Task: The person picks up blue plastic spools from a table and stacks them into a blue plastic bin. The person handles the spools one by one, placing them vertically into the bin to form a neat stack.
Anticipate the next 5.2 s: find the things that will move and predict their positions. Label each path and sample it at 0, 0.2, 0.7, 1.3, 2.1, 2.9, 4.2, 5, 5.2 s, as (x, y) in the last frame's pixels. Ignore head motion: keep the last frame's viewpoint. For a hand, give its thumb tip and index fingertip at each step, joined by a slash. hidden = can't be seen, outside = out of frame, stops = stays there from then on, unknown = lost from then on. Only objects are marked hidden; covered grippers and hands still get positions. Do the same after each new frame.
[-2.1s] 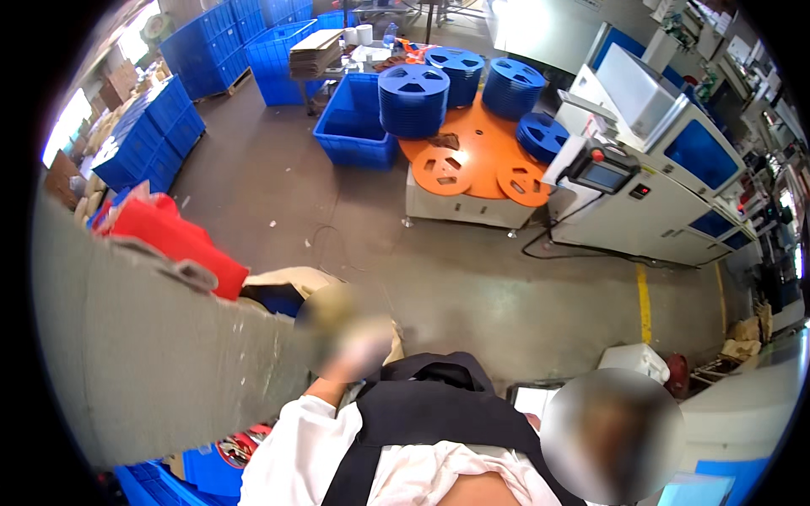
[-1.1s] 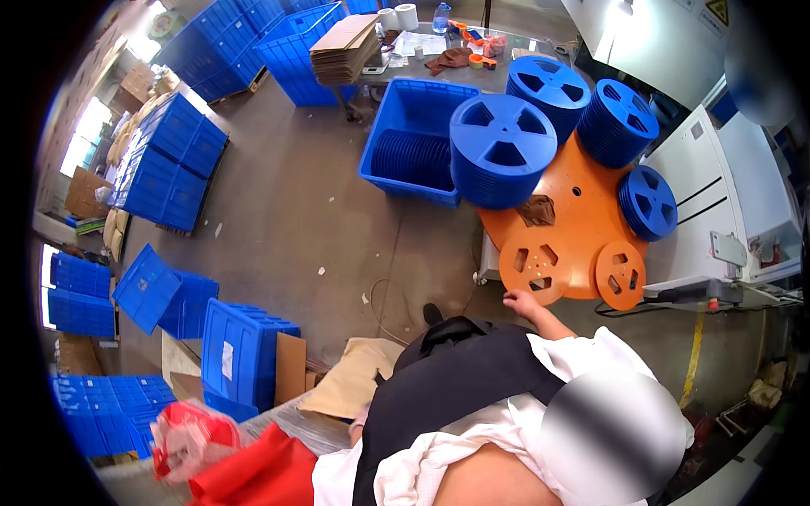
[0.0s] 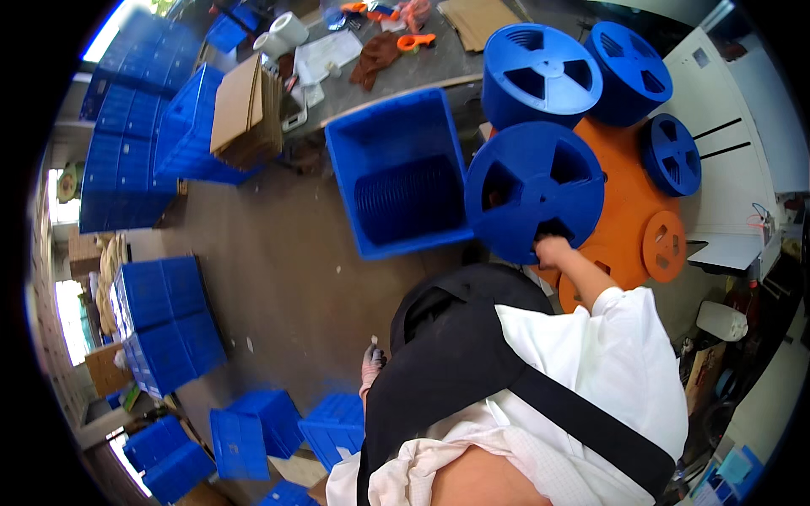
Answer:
stack of blue plastic spools: (537, 194) (525, 199) (551, 219) (460, 368) (475, 432) (374, 378) (335, 351) (340, 355) (361, 371)
blue plastic spool: hidden hidden hidden (483, 357) (484, 411) (402, 368) (370, 350) (367, 347) (366, 323)
left hand: (375, 356)/(372, 350) (361, 313)/(358, 305) (336, 272)/(338, 265) (357, 230)/(362, 225) (468, 401)/(497, 388) (407, 376)/(433, 372) (358, 360)/(378, 342) (318, 338)/(339, 339) (305, 313)/(320, 306)
right hand: (536, 266)/(531, 253) (531, 264)/(526, 252) (490, 265)/(508, 250) (482, 451)/(490, 431) (477, 488)/(480, 468) (402, 454)/(407, 435) (376, 434)/(380, 412) (396, 426)/(397, 399) (404, 403)/(410, 376)

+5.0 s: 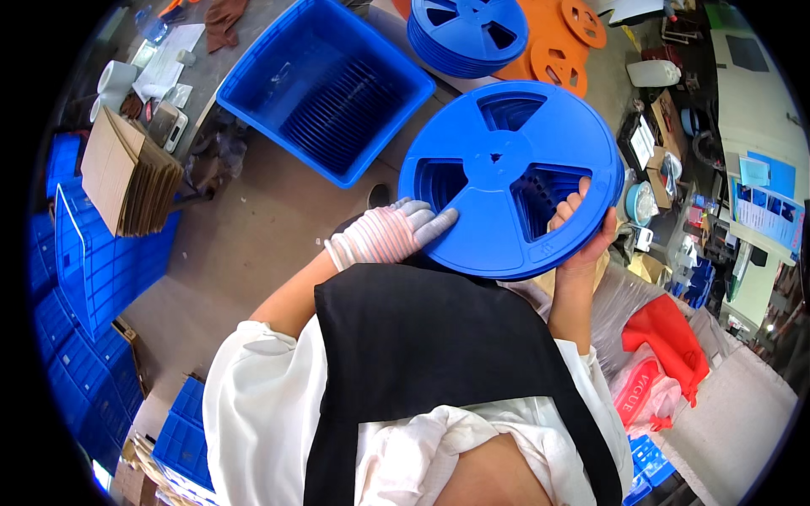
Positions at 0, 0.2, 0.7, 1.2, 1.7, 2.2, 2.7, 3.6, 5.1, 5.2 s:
stack of blue plastic spools: (510, 180) (533, 189) (522, 202) (542, 195) (554, 171) (562, 162) (571, 156) (526, 99) (565, 129) (564, 137)
blue plastic spool: (504, 171) (471, 158) (369, 129) (348, 107) (362, 92) (356, 58) (373, 63) hidden hidden hidden
blue plastic spool: hidden hidden (519, 195) (538, 188) (549, 165) (557, 156) (567, 150) (525, 94) (456, 88) (432, 79)
left hand: (417, 242)/(450, 210) (381, 223)/(396, 194) (303, 202)/(310, 190) (394, 172)/(388, 138) (434, 178)/(451, 159) (387, 102)/(380, 76) (366, 64)/(350, 65) (421, 104)/(407, 60) (398, 161)/(406, 141) (383, 143)/(386, 132)
right hand: (612, 208)/(584, 187) (588, 190)/(559, 170) (583, 204)/(562, 190) (601, 202)/(584, 191) (607, 176)/(590, 169) (612, 168)/(596, 163) (617, 166)/(602, 162) (647, 165)/(623, 160) (587, 113)/(561, 106) (586, 124)/(566, 118)

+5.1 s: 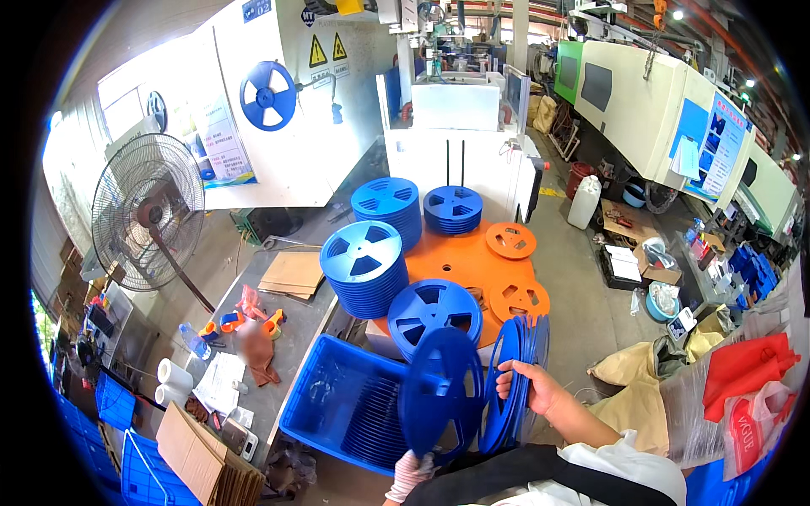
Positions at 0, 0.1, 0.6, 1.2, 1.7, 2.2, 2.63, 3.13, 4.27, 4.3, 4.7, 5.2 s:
stack of blue plastic spools: (513, 382) (519, 383) (530, 399) (529, 395) (542, 387) (539, 372) (486, 385) (473, 410) (514, 392) (514, 391) (541, 383) (534, 366)
blue plastic spool: (442, 395) (423, 399) (394, 387) (389, 407) (381, 395) hidden hidden hidden hidden hidden hidden hidden
blue plastic spool: hidden hidden (522, 397) (523, 394) (536, 385) (535, 372) (486, 385) (466, 409) (384, 424) (379, 423) (381, 387) hidden
blue plastic spool: hidden hidden hidden hidden hidden hidden hidden hidden (508, 392) (508, 392) (535, 382) (528, 367)
left hand: (430, 456)/(429, 443) (413, 451)/(413, 443) (385, 454)/(392, 446) (388, 462)/(392, 455) (392, 413)/(389, 410) (406, 418)/(396, 421) (427, 410)/(404, 391) (443, 460)/(434, 435) (381, 468)/(385, 462) (380, 464)/(382, 459) (388, 399)/(388, 398) (419, 419)/(409, 420)
right hand: (518, 362)/(503, 369) (525, 365)/(514, 370) (558, 374)/(547, 379) (561, 365)/(552, 369) (574, 363)/(565, 367) (576, 352)/(565, 357) (566, 362)/(558, 369) (544, 374)/(534, 384) (543, 361)/(529, 368) (544, 362)/(530, 368) (572, 358)/(559, 364) (568, 342)/(555, 354)

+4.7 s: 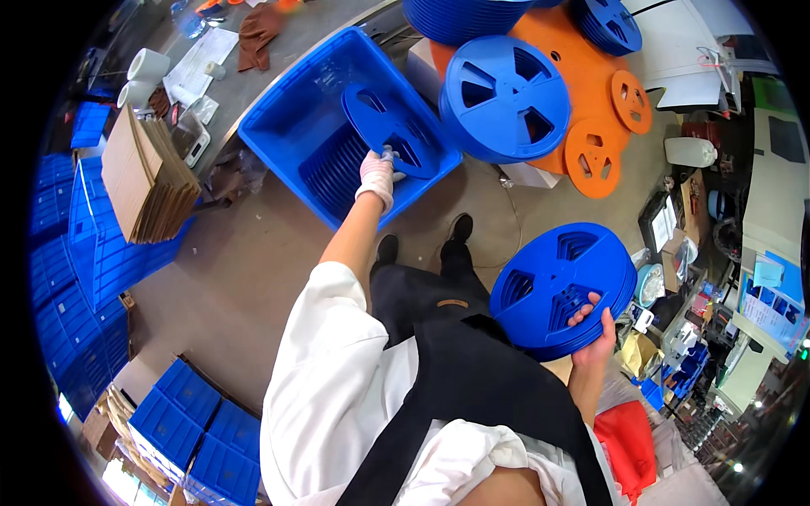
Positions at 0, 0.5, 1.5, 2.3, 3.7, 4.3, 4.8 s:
stack of blue plastic spools: (562, 290) (583, 276) (445, 314) (547, 311) (542, 207) (507, 245) (496, 221)
blue plastic spool: (558, 282) (574, 272) (462, 278) (396, 217) (402, 124) hidden hidden
blue plastic spool: hidden hidden hidden (551, 293) (541, 229) (514, 272) (512, 248)
left hand: (388, 150)/(389, 147) (405, 193)/(394, 184) (390, 320)/(398, 277) (338, 297)/(349, 282) (420, 130)/(407, 131) (418, 117)/(403, 101) (350, 177)/(323, 187)
right hand: (609, 308)/(593, 295) (627, 303)/(607, 294) (603, 344)/(566, 343) (606, 299)/(580, 283) (591, 243)/(570, 241) (567, 276)/(549, 278) (564, 254)/(545, 259)

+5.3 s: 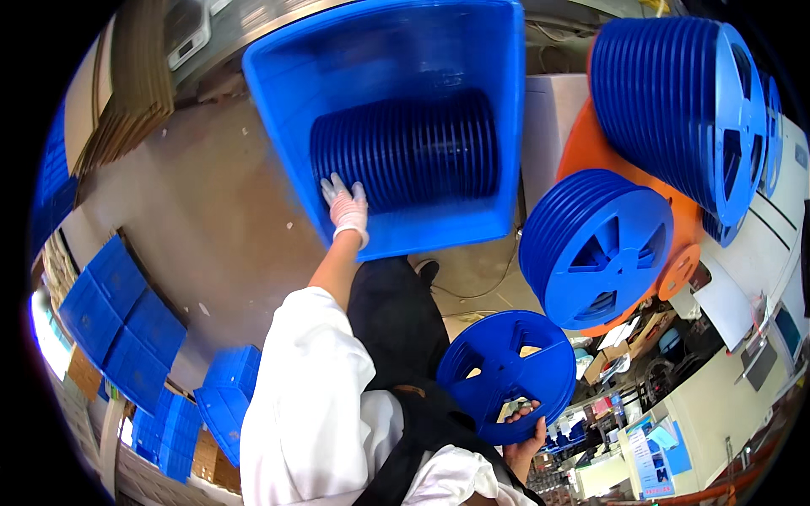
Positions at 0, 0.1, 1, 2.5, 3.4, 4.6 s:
stack of blue plastic spools: (506, 376) (506, 373) (460, 398) (645, 320) (621, 264) (621, 264)
blue plastic spool: (506, 376) (506, 374) (460, 413) (287, 393) (264, 322) (309, 191)
left hand: (362, 183)/(332, 174) (368, 182)/(334, 177) (326, 382)/(317, 363) (269, 430)/(318, 417) (253, 349)/(282, 321) (310, 206)/(314, 195)
right hand: (545, 417)/(534, 403) (547, 412)/(534, 401) (540, 437)/(517, 440) (582, 369)/(603, 354) (409, 266)/(398, 236) (371, 199)/(349, 178)

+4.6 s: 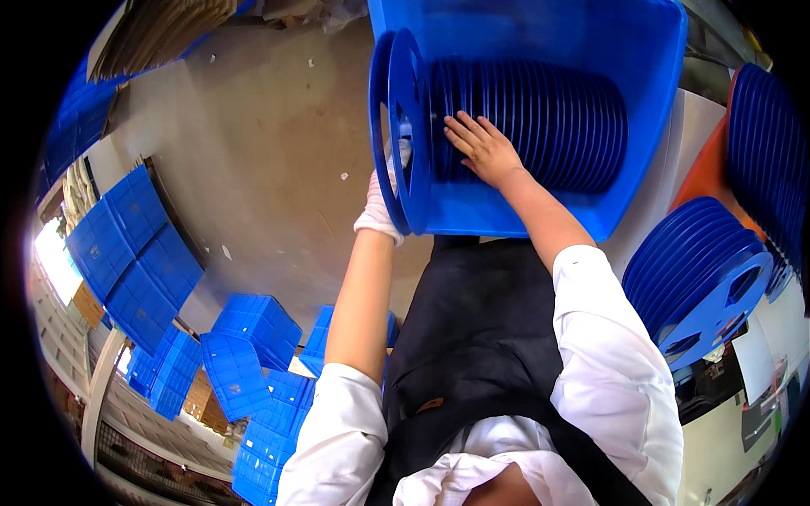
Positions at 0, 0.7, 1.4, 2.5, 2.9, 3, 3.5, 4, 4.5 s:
blue plastic spool: (399, 132) (425, 115) (421, 110) (421, 110) (421, 110) (421, 110) (421, 110) hidden hidden
blue plastic spool: hidden hidden hidden hidden hidden hidden (577, 125) (615, 131) (435, 106)
left hand: (403, 149)/(404, 138) (470, 149)/(437, 119) (468, 199)/(449, 165) (399, 113)/(405, 89) (399, 113)/(409, 90) (399, 113)/(409, 90) (406, 111)/(406, 87) (459, 154)/(426, 133) (484, 171)/(461, 150)
right hand: (464, 160)/(444, 129) (566, 133)/(591, 111) (581, 146)/(607, 127) (647, 139)/(675, 135) (642, 135)/(672, 132) (630, 133)/(661, 127) (552, 135)/(561, 123) (680, 205)/(687, 205) (469, 166)/(485, 148)

